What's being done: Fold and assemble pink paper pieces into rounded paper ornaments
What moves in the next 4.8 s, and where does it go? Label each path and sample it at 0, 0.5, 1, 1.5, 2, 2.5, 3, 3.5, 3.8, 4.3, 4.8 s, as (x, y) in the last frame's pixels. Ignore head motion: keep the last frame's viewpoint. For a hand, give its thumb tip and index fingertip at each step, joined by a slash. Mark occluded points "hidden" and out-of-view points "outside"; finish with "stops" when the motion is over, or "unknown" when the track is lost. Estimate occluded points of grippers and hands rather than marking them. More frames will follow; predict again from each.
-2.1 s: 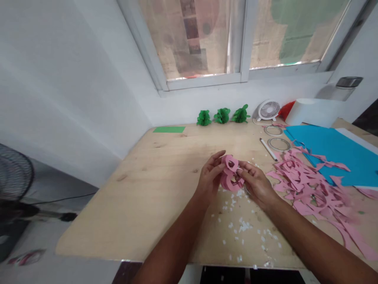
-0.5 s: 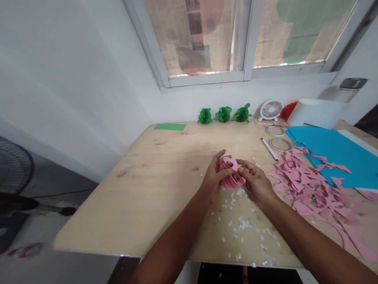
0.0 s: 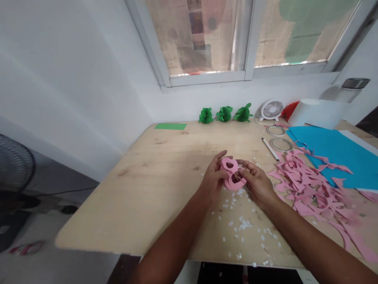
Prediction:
left hand: (229, 177)/(226, 153) (233, 168)/(228, 156) (232, 168)/(227, 159) (229, 165)/(224, 156) (229, 166)/(224, 156) (224, 167)/(222, 151) (235, 169)/(236, 169) stops
right hand: (238, 168)/(235, 162) (236, 169)/(234, 165) (237, 169)/(234, 164) (238, 170)/(238, 164) (239, 170)/(235, 175) (238, 169)/(235, 174) (239, 169)/(235, 172) (239, 170)/(231, 171) stops

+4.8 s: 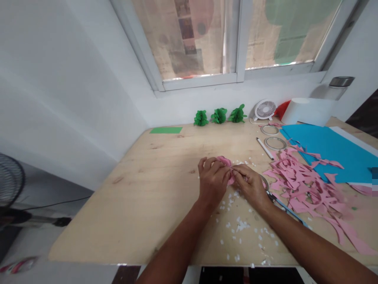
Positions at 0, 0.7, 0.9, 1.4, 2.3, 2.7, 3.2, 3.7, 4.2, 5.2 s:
left hand: (229, 170)/(232, 172) (226, 171)/(230, 171) (225, 170)/(229, 170) (229, 170)/(232, 171) (228, 170)/(231, 171) (227, 170)/(230, 171) (219, 168)/(221, 170) (212, 161)/(213, 169) (210, 159)/(213, 170) (227, 169)/(220, 155)
right hand: (233, 172)/(227, 174) (233, 172)/(225, 174) (233, 172)/(225, 173) (234, 171)/(227, 174) (234, 172)/(229, 176) (234, 171)/(229, 176) (234, 171)/(228, 171) (241, 166)/(235, 168) (240, 167)/(235, 168) (232, 177)/(226, 172)

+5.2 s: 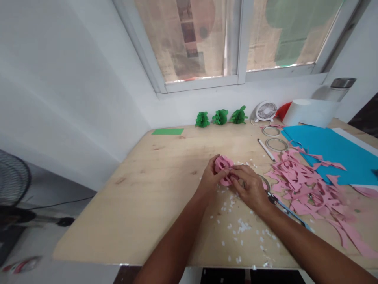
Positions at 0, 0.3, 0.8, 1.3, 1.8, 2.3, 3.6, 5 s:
pink paper ornament: (224, 169) (226, 171) (228, 170) (230, 166) (230, 167) (230, 168) (228, 169) (232, 169)
left hand: (228, 170)/(221, 156) (228, 170)/(222, 157) (229, 170)/(221, 155) (230, 171)/(232, 169) (231, 172)/(234, 172) (228, 172)/(232, 172) (225, 164)/(223, 155) (227, 166)/(224, 158)
right hand: (233, 178)/(227, 173) (236, 174)/(233, 169) (235, 169)/(232, 169) (236, 169)/(231, 169) (235, 174)/(228, 171) (233, 173)/(227, 172) (237, 170)/(233, 166) (240, 166)/(235, 163)

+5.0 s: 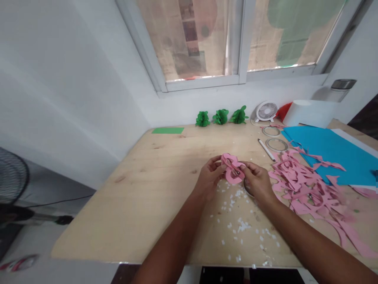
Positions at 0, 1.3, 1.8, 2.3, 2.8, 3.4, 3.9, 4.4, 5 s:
pink paper ornament: (233, 169) (227, 171) (227, 173) (230, 166) (230, 166) (230, 167) (238, 160) (235, 160) (234, 159)
left hand: (228, 166)/(224, 157) (226, 165)/(221, 160) (223, 162)/(220, 159) (234, 174)/(238, 172) (231, 171)/(234, 174) (228, 170)/(230, 170) (233, 175)/(234, 179) (238, 174)/(238, 176) (234, 173)/(234, 175)
right hand: (241, 166)/(236, 163) (237, 173)/(233, 167) (234, 172)/(230, 169) (235, 170)/(233, 168) (233, 174)/(229, 169) (233, 172)/(229, 169) (245, 161)/(243, 160) (242, 165)/(240, 161) (239, 167)/(239, 163)

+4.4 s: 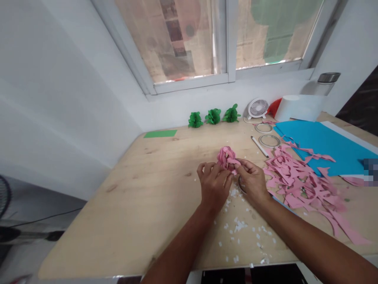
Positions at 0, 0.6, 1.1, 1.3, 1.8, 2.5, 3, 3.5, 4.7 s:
pink paper ornament: (228, 159) (226, 159) (227, 159) (226, 158) (226, 158) (233, 154) (229, 155) (228, 157) (217, 171)
left hand: (231, 173)/(231, 175) (227, 172)/(227, 175) (230, 174)/(229, 175) (229, 173)/(228, 175) (226, 174)/(227, 176) (224, 176)/(226, 181) (222, 174)/(219, 159) (222, 168)/(221, 166) (215, 164)/(211, 156)
right hand: (234, 165)/(233, 160) (232, 167)/(232, 162) (233, 166)/(233, 159) (232, 167)/(232, 161) (231, 168)/(231, 161) (240, 159)/(239, 155) (238, 160)/(238, 156) (236, 161)/(236, 158) (225, 173)/(222, 169)

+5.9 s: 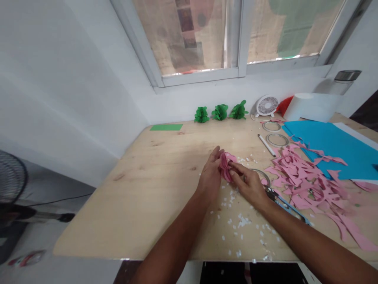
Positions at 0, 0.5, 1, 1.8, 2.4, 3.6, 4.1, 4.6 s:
pink paper ornament: (228, 166) (234, 162) (236, 160) (232, 162) (230, 163) (228, 160) stops
left hand: (222, 159)/(220, 149) (223, 160)/(220, 147) (225, 162)/(223, 148) (234, 172)/(231, 156) (226, 163)/(220, 156) (218, 157)/(212, 153) (220, 158)/(213, 152) (229, 163)/(217, 151)
right hand: (230, 174)/(226, 164) (234, 171)/(231, 160) (234, 170)/(232, 164) (233, 173)/(228, 166) (228, 176)/(225, 169) (234, 166)/(238, 152) (234, 167)/(239, 153) (232, 168)/(241, 149)

